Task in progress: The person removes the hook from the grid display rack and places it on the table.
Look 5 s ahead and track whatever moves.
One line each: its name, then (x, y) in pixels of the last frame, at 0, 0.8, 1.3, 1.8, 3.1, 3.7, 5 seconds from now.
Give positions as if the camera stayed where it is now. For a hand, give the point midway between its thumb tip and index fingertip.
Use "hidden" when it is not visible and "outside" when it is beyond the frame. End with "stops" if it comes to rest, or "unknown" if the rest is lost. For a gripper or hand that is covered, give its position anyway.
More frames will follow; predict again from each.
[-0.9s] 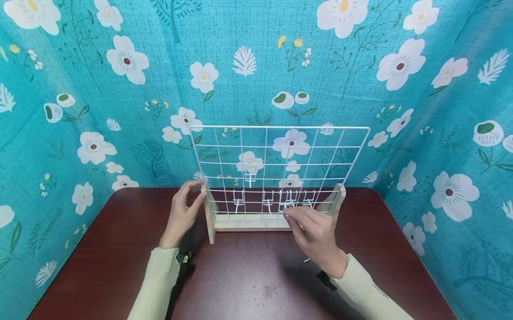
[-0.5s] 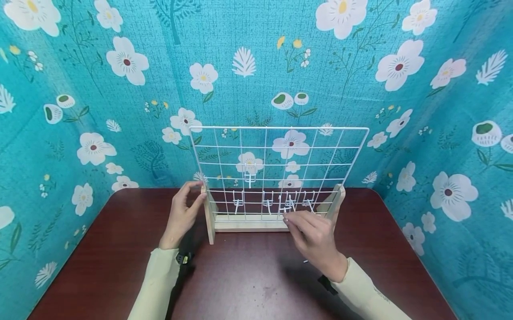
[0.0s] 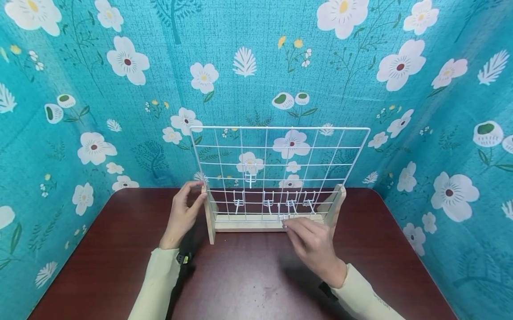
white metal hook: (283, 216) (285, 226) (290, 232) (293, 234) (294, 238) (294, 240) (291, 243)
right hand: (288, 224) (288, 233) (293, 239) (297, 242) (300, 247) (299, 249) (296, 257)

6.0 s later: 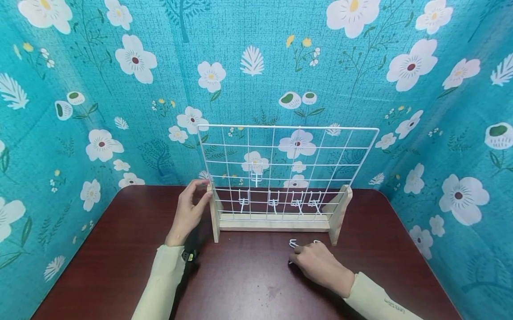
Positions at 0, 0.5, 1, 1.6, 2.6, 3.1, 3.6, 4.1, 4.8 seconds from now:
right hand: (300, 262) (301, 263) (296, 260) (284, 244) (282, 230) (282, 219) (281, 211) (278, 206) (271, 196)

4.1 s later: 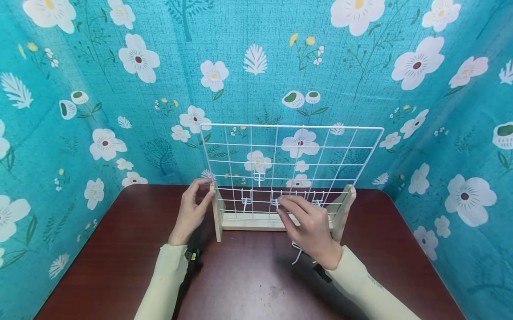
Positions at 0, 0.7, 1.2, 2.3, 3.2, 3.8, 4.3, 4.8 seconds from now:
right hand: (281, 205) (274, 196) (269, 191) (261, 185) (260, 184) (263, 179) (264, 176) (266, 187)

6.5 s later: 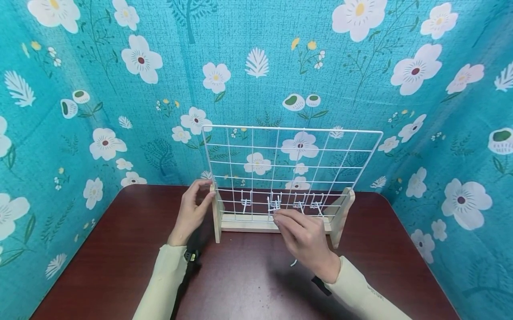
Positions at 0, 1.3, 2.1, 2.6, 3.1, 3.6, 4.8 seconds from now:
white metal hook: (273, 211) (277, 222) (279, 231) (281, 236) (283, 239) (283, 241) (276, 245)
right hand: (277, 219) (281, 231) (285, 239) (284, 244) (285, 249) (285, 250) (279, 256)

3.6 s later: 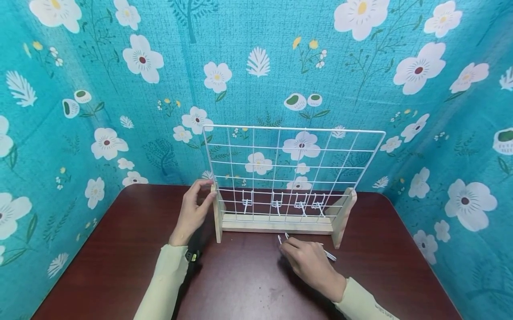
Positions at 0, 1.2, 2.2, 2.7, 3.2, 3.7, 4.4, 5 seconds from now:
white metal hook: (284, 241) (277, 246) (274, 249) (274, 250) (273, 249) (278, 253) stops
right hand: (286, 251) (280, 256) (279, 266) (280, 267) (279, 265) (281, 248) (292, 234) (304, 227)

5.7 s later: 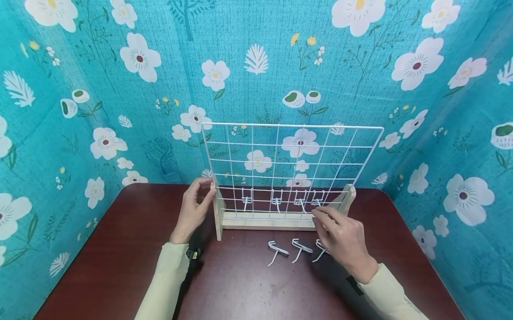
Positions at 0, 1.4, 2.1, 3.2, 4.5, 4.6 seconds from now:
white metal hook: (317, 201) (317, 201) (317, 201) (318, 200) (316, 215) (313, 218)
right hand: (317, 216) (325, 214) (323, 212) (326, 205) (321, 221) (320, 223)

